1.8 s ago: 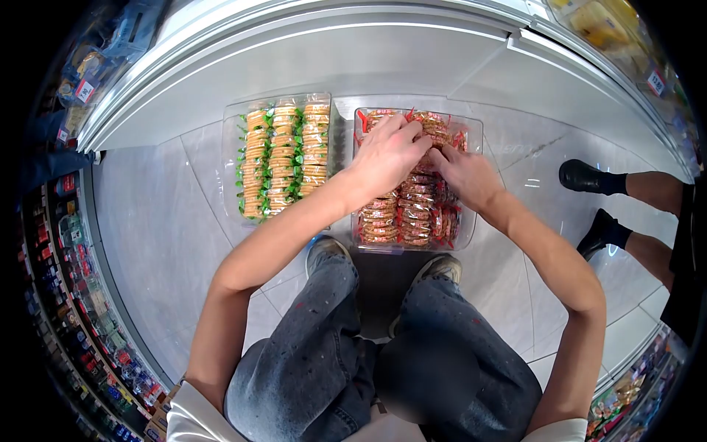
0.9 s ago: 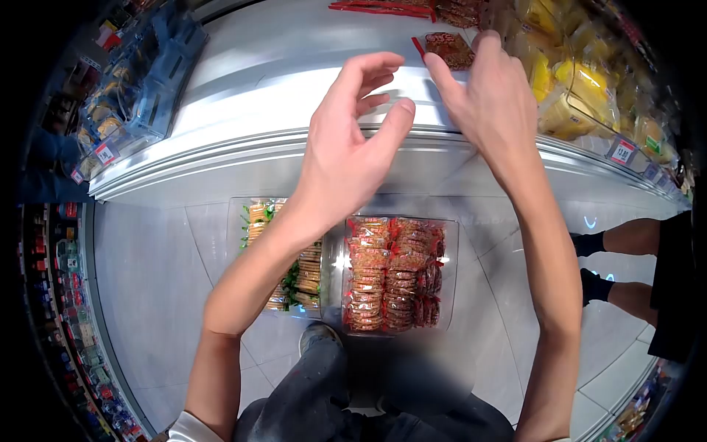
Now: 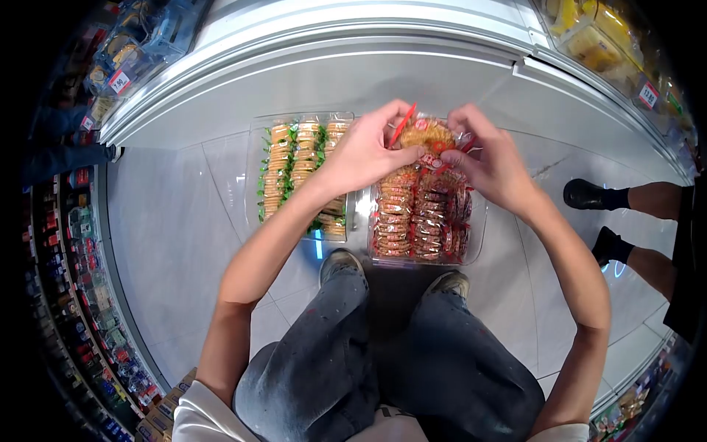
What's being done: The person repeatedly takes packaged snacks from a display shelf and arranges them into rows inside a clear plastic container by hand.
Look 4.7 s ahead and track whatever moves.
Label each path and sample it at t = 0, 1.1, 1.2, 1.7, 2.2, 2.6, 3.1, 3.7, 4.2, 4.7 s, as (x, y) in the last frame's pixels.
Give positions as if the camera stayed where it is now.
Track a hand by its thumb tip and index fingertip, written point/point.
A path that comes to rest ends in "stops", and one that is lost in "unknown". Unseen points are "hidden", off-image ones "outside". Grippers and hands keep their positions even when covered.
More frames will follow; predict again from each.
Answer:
red-edged round snack packet: (426, 139) (398, 176) (398, 176) (403, 177) (400, 179) (397, 180) (397, 180) (397, 180) (397, 180) hidden
red-edged round snack packet: hidden hidden hidden hidden hidden hidden hidden outside outside (470, 75)
left hand: (422, 153)/(423, 127) (386, 177)/(388, 166) (387, 177)/(389, 164) (389, 177)/(394, 162) (389, 175)/(391, 165) (417, 118)/(423, 105) outside outside outside (466, 78)/(454, 53)
right hand: (450, 157)/(453, 130) (417, 192)/(411, 179) (421, 194)/(412, 181) (422, 195)/(415, 175) (416, 193)/(417, 180) (432, 136)/(444, 128) unknown

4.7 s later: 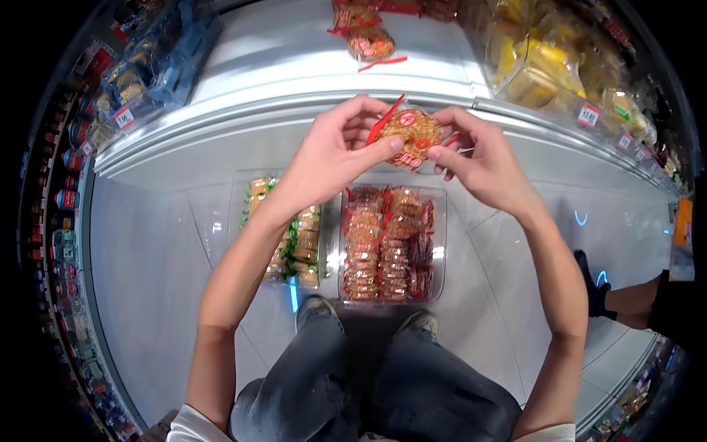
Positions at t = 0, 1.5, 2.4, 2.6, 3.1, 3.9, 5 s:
red-edged round snack packet: (371, 46) (371, 46) (407, 167) (386, 220) (359, 235) (359, 236) hidden
red-edged round snack packet: hidden hidden hidden hidden hidden (345, 19) (413, 248)
left hand: (402, 141)/(396, 120) (348, 24)/(341, 19) (391, 161)/(387, 152) (356, 192)/(359, 191) (351, 173)/(349, 171) (335, 24)/(318, 24) (403, 251)/(392, 233)
right hand: (430, 151)/(426, 129) (398, 35)/(410, 28) (414, 171)/(419, 167) (398, 222)/(399, 214) (372, 241)/(379, 234) (362, 24)/(370, 29) (430, 245)/(430, 238)

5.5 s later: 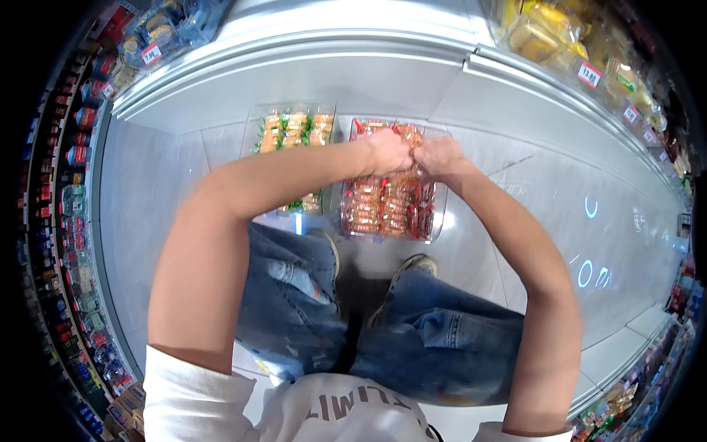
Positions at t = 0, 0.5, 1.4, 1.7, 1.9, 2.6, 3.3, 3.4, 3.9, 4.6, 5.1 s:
red-edged round snack packet: hidden hidden hidden outside outside outside (374, 173) (367, 177) (366, 164) (377, 162) (377, 162)
red-edged round snack packet: hidden hidden hidden hidden hidden (452, 3) (452, 3) (452, 3) (452, 3) outside (413, 93)
left hand: (392, 176)/(390, 163) outside outside outside outside (400, 7)/outside (350, 160)/(350, 145) (351, 157)/(353, 142) (355, 132)/(361, 115) (392, 49)/(387, 6) (405, 85)/(404, 68)
right hand: (427, 176)/(428, 163) outside/(434, 11) outside outside outside (422, 12)/(413, 1) (384, 172)/(385, 158) (381, 177)/(381, 165) (369, 171)/(377, 155) outside (419, 100)/(417, 88)

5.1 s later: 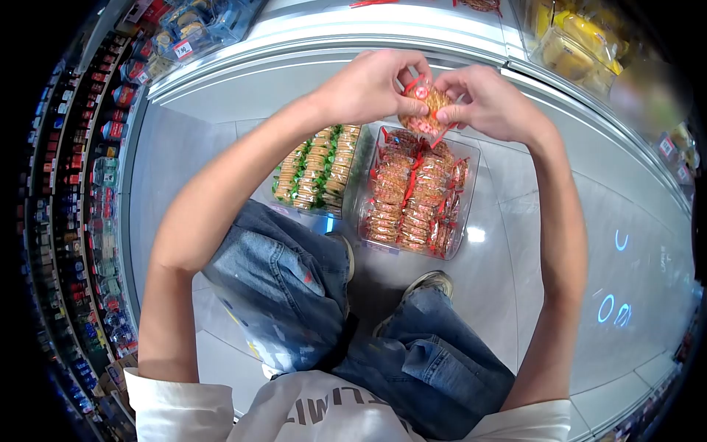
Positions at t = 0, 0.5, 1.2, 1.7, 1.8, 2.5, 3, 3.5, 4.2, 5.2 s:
red-edged round snack packet: (426, 112) (421, 191) (423, 182) hidden hidden hidden hidden hidden hidden hidden
red-edged round snack packet: outside outside outside outside (368, 30) (385, 192) (389, 181) (389, 181) hidden hidden
red-edged round snack packet: outside outside outside outside outside outside outside outside (412, 15) (416, 205)
left hand: (423, 101)/(424, 82) (413, 98)/(411, 93) outside (345, 6)/outside (363, 27)/(360, 1) (357, 192)/(369, 198) (376, 148)/(384, 146) (407, 36)/outside (410, 15)/outside (394, 200)/(397, 190)
right hand: (437, 118)/(436, 104) (429, 197)/(425, 193) outside (361, 7)/outside (380, 36)/(380, 27) (399, 207)/(399, 205) (399, 151)/(416, 151) outside (413, 30)/outside (433, 213)/(434, 201)

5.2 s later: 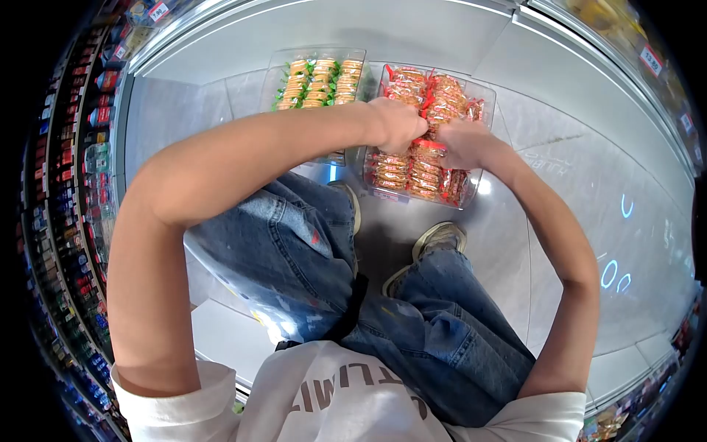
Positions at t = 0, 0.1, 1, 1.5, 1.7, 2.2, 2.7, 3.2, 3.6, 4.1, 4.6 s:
red-edged round snack packet: (431, 150) (432, 147) (429, 156) (431, 150) (428, 151) (444, 135) (444, 135) hidden hidden hidden hidden
red-edged round snack packet: outside outside outside outside outside outside outside outside (418, 7) (393, 159) (389, 154)
left hand: (406, 144)/(408, 134) (404, 146)/(408, 136) (374, 165)/(394, 166) (370, 156)/(396, 158) (370, 155)/(398, 158) (430, 37)/(445, 28) outside outside (417, 3)/outside (375, 141)/(380, 142) (352, 157)/(376, 157)
right hand: (449, 159)/(449, 146) (451, 161)/(452, 146) (441, 158)/(440, 147) (445, 150)/(441, 142) (441, 150)/(437, 143) (460, 33)/(462, 30) outside outside (448, 3)/outside (426, 164)/(406, 164) (410, 161)/(404, 159)

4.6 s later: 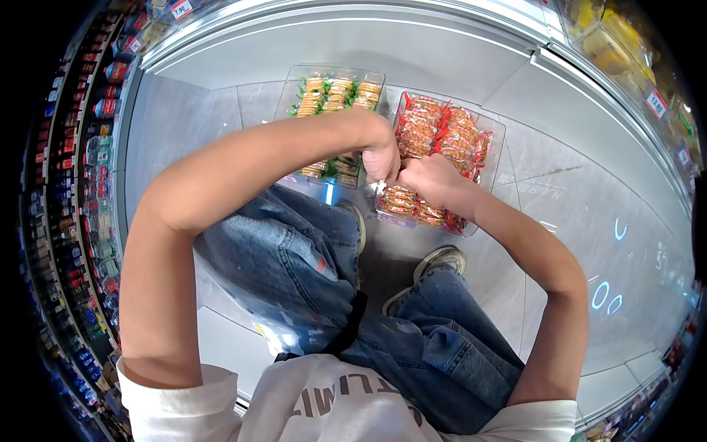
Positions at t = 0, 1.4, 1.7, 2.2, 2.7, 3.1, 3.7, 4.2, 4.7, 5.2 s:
red-edged round snack packet: hidden (479, 13) (465, 102) (438, 182) (396, 188) (402, 178) (400, 171) hidden hidden hidden
red-edged round snack packet: hidden hidden hidden hidden hidden hidden outside outside (446, 133) (432, 178)
left hand: (365, 180)/(386, 181) (471, 16)/outside (451, 117)/(432, 87) (429, 143)/(423, 131) (423, 141)/(418, 128) (439, 79)/(445, 72) outside outside (438, 137)/(441, 114) (422, 172)/(428, 168)
right hand: (419, 187)/(413, 185) (506, 45)/(493, 25) (492, 118)/(482, 114) (459, 194)/(451, 194) (409, 199)/(407, 198) (432, 187)/(417, 190) outside outside (460, 143)/(464, 122) (457, 198)/(448, 180)

